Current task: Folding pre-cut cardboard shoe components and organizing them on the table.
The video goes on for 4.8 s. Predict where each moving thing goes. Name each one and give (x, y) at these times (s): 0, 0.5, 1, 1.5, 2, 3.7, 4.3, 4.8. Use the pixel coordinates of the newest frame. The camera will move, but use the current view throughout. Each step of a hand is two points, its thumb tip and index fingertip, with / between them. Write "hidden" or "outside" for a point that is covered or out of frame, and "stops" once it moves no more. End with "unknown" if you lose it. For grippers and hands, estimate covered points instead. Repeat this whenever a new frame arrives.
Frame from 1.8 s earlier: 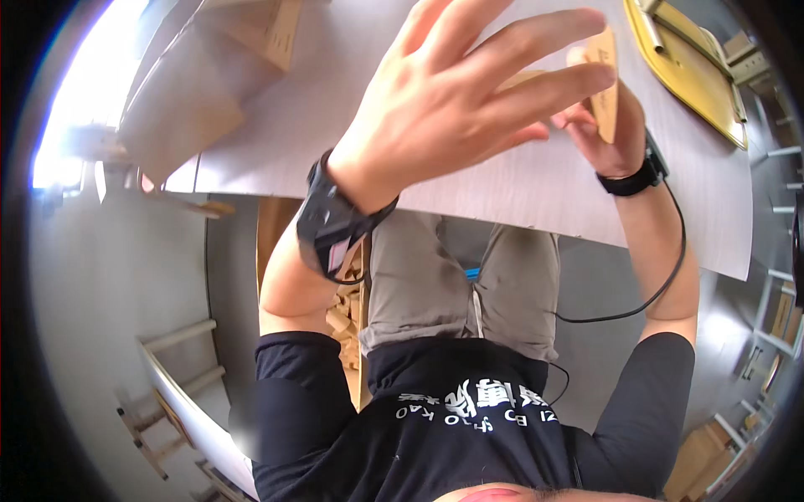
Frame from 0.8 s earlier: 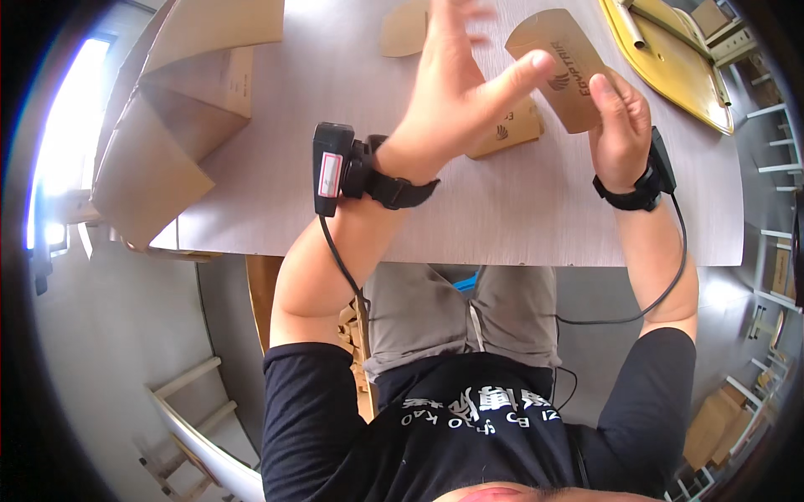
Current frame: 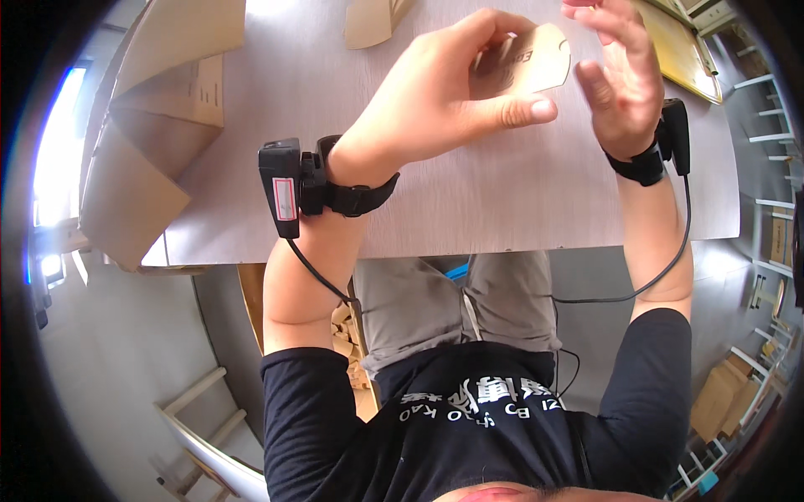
brown printed cardboard pillow-box blank: (521, 65) (531, 71) (519, 64) (532, 135) (521, 89) (538, 83) (532, 88) (524, 74)
left hand: (564, 125)/(530, 40) (551, 110)/(545, 55) (551, 104)/(532, 48) (545, 188)/(556, 135) (539, 120)/(544, 89) (555, 145)/(547, 57) (548, 145)/(548, 45) (543, 124)/(530, 45)
right hand: (576, 70)/(585, 22) (539, 62)/(576, 51) (536, 79)/(551, 62) (560, 126)/(548, 119) (616, 78)/(503, 20) (581, 76)/(497, 20) (566, 85)/(541, 17) (540, 108)/(548, 89)

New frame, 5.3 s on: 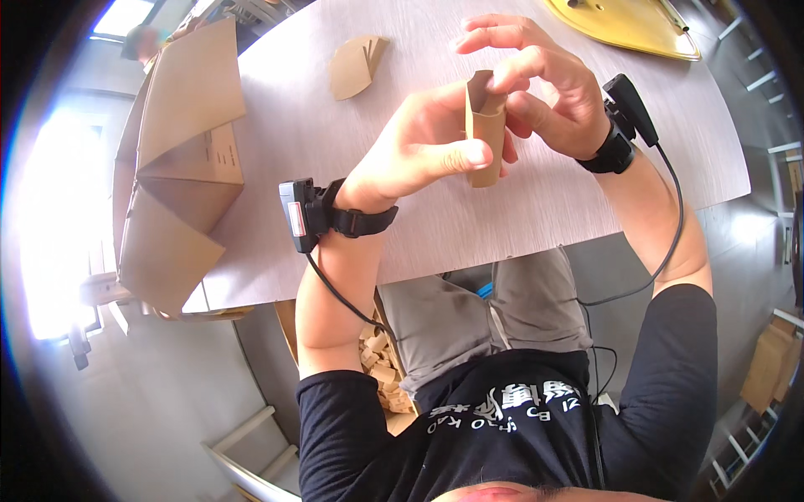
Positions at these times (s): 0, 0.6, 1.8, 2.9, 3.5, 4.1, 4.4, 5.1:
brown printed cardboard pillow-box blank: (485, 129) (460, 87) (457, 93) (301, 293) hidden hidden hidden hidden
brown printed cardboard pillow-box blank: (465, 127) (465, 127) (465, 127) (465, 127) (465, 127) (465, 127) (460, 142) (450, 120)
left hand: (493, 157)/(518, 118) (477, 91)/(459, 48) (480, 101)/(490, 76) (250, 327)/(285, 271) (306, 412)/(307, 402) (361, 250)/(317, 112) (470, 177)/(455, 82) (425, 153)/(436, 81)
right hand: (506, 111)/(498, 93) (498, 79)/(475, 72) (464, 68)/(461, 53) (483, 136)/(444, 69) (497, 118)/(453, 76) (487, 136)/(442, 95) (488, 154)/(450, 108) (505, 100)/(455, 59)

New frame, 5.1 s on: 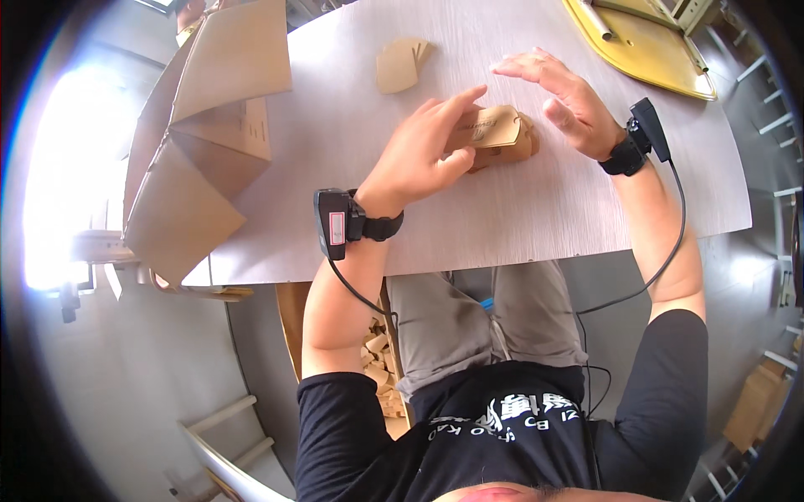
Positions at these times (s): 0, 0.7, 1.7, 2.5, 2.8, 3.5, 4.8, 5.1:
brown printed cardboard pillow-box blank: (490, 127) (498, 126) (494, 137) (499, 137) (490, 131) (500, 174) (516, 163) (517, 163)
left hand: (463, 153)/(482, 89) (462, 146)/(490, 95) (490, 144)/(505, 125) (518, 173)/(505, 114) (510, 164)/(493, 115) (502, 237)/(516, 153) (526, 233)/(524, 132) (531, 226)/(524, 126)
right hand: (547, 113)/(502, 71) (510, 149)/(485, 93) (519, 106)/(520, 104) (513, 128)/(529, 120) (509, 148)/(511, 141) (520, 200)/(519, 172) (536, 180)/(472, 108) (533, 172)/(474, 110)

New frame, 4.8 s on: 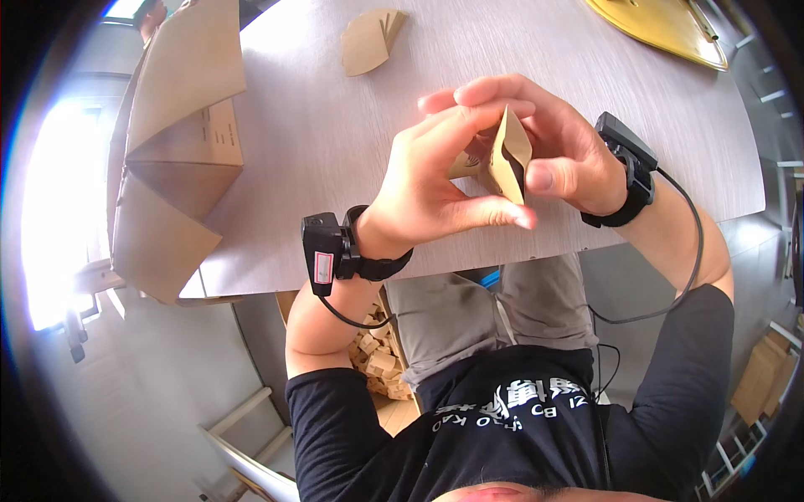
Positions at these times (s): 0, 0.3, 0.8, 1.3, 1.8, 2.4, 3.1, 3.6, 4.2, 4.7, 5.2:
brown printed cardboard pillow-box blank: (509, 156) (510, 156) (510, 165) (499, 153) (495, 180) (472, 104) (485, 105) (477, 100) (390, 95) (284, 325) (341, 353)
left hand: (525, 234)/(517, 113) (531, 225)/(517, 108) (524, 213)/(527, 113) (522, 211)/(515, 113) (494, 238)/(524, 147) (467, 96)/(447, 53) (454, 76)/(460, 46) (499, 108)/(503, 69) (351, 73)/(408, 41) (244, 360)/(268, 297) (321, 365)/(319, 358)
right hand: (534, 184)/(449, 90) (531, 172)/(452, 93) (518, 153)/(481, 81) (514, 205)/(524, 171) (519, 173)/(511, 145) (498, 89)/(457, 58) (486, 65)/(472, 35) (469, 58)/(457, 24) (488, 74)/outside (518, 63)/outside (526, 81)/(492, 27)

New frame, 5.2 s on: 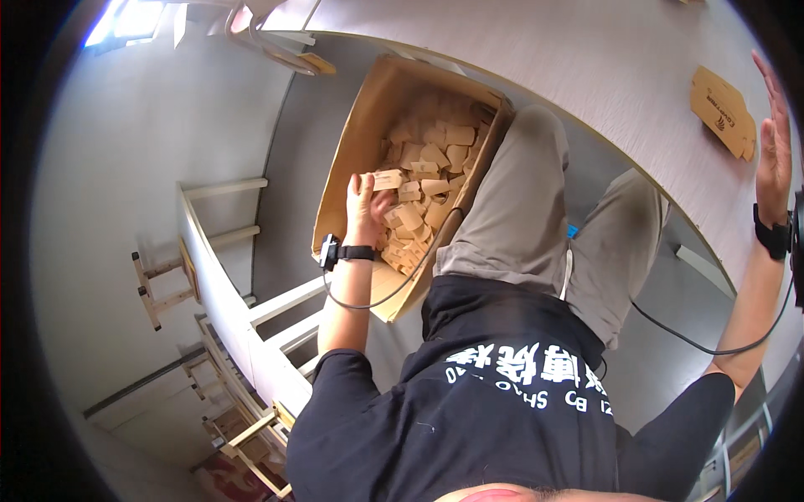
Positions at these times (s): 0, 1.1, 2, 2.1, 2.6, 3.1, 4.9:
brown printed cardboard pillow-box blank: (722, 112) (722, 112) (737, 92) (734, 90) (750, 119) (754, 139) (756, 146)
left hand: (361, 175)/(356, 171) (630, 123)/(640, 54) (735, 97)/(749, 74) (735, 72)/(737, 61) (757, 116)/(755, 97) (765, 162)/(762, 145) (750, 189)/(758, 157)

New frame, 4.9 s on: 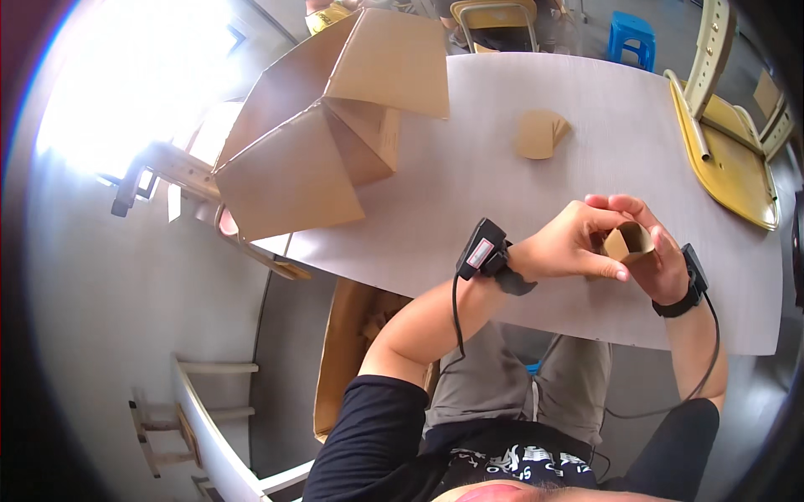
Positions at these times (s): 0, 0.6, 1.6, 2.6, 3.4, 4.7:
brown printed cardboard pillow-box blank: (628, 242) (630, 246) (614, 240) (625, 305) (645, 310) hidden
left hand: (625, 287)/(633, 247) (636, 296)/(650, 227) (624, 296)/(640, 224) (626, 307)/(633, 291) (652, 304)/(661, 276) (342, 358)/(321, 337)
right hand: (663, 230)/(610, 199) (642, 250)/(618, 201) (629, 264)/(629, 247) (643, 317)/(638, 304) (664, 288)/(670, 258) (619, 247)/(599, 218)

